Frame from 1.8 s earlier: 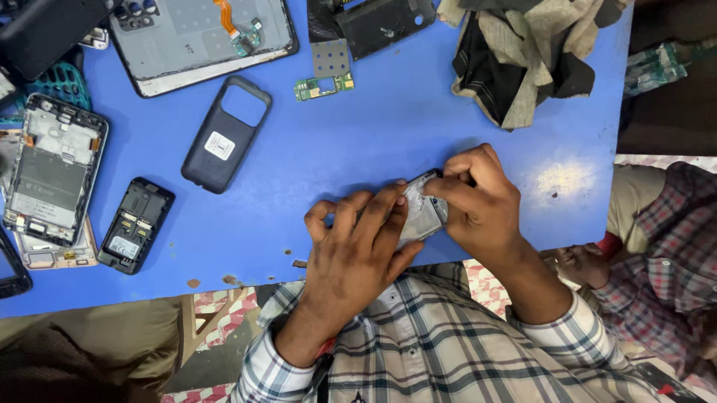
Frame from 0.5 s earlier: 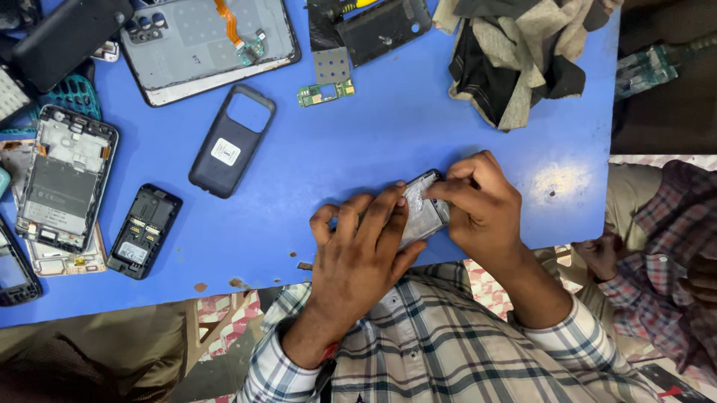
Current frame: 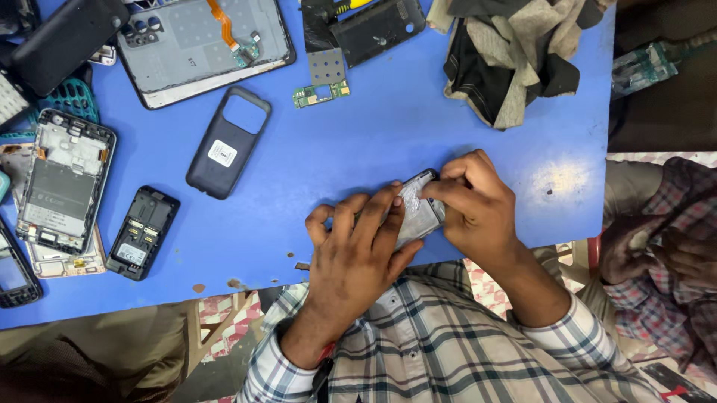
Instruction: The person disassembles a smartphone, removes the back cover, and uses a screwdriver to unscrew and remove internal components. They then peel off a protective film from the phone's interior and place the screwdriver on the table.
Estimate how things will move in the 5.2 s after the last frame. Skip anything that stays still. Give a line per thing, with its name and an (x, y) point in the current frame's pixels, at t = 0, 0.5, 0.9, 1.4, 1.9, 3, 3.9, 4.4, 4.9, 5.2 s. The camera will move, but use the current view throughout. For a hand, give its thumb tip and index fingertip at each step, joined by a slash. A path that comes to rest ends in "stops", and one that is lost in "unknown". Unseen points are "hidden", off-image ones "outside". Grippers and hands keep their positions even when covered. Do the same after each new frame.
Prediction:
smartphone frame with silver interior: (410, 215) (410, 214) (411, 215) (411, 213) (411, 214) (411, 218) (430, 209) stops
left hand: (420, 243)/(395, 203) (419, 243)/(395, 206) (419, 242)/(395, 206) (419, 241)/(395, 203) (419, 242)/(394, 204) (419, 248)/(395, 207) (437, 212)/(425, 212) (373, 297)/(369, 290) (387, 291)/(367, 278) (423, 220)/(425, 201)
right hand: (448, 189)/(425, 187) (444, 186)/(423, 185) (445, 186)/(424, 184) (447, 189)/(425, 187) (445, 188)/(424, 187) (447, 192)/(422, 188) (443, 198)/(439, 197) (458, 185)/(458, 182) stops

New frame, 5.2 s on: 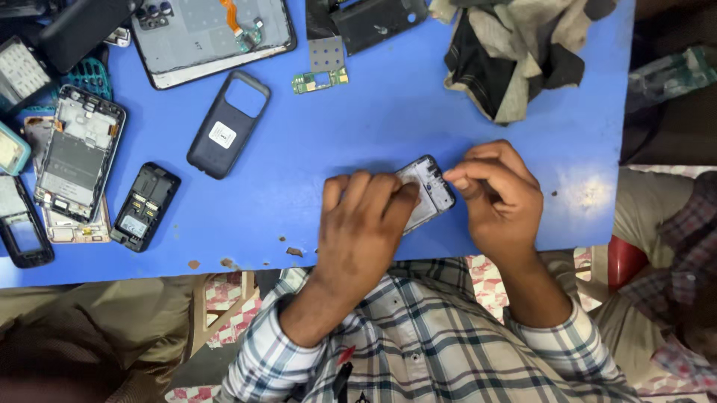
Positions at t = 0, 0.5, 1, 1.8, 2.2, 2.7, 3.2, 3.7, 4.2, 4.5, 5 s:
smartphone frame with silver interior: (414, 199) (414, 199) (414, 199) (414, 199) (414, 199) (414, 199) (394, 199) (396, 186) (383, 176) (385, 193) (381, 205)
thin metal pick tool: hidden hidden hidden hidden hidden hidden (478, 185) (472, 192) (482, 171) (500, 167) (489, 179)
left hand: (412, 207)/(414, 187) (415, 197)/(417, 182) (333, 252)/(313, 262) (263, 247)/(262, 242) (269, 255)/(267, 254) (363, 289)/(344, 271) (407, 247)/(390, 169) (412, 230)/(390, 163) (363, 170)/(356, 149) (386, 186)/(376, 143) (401, 185)/(378, 136)
right hand: (452, 173)/(452, 170) (459, 171)/(459, 169) (457, 171)/(457, 168) (462, 181)/(455, 177) (463, 173)/(453, 166) (461, 166)/(462, 162) (446, 165)/(449, 161) (444, 176)/(449, 173) (461, 161)/(465, 159) (474, 153)/(478, 153) (462, 163)/(464, 160)

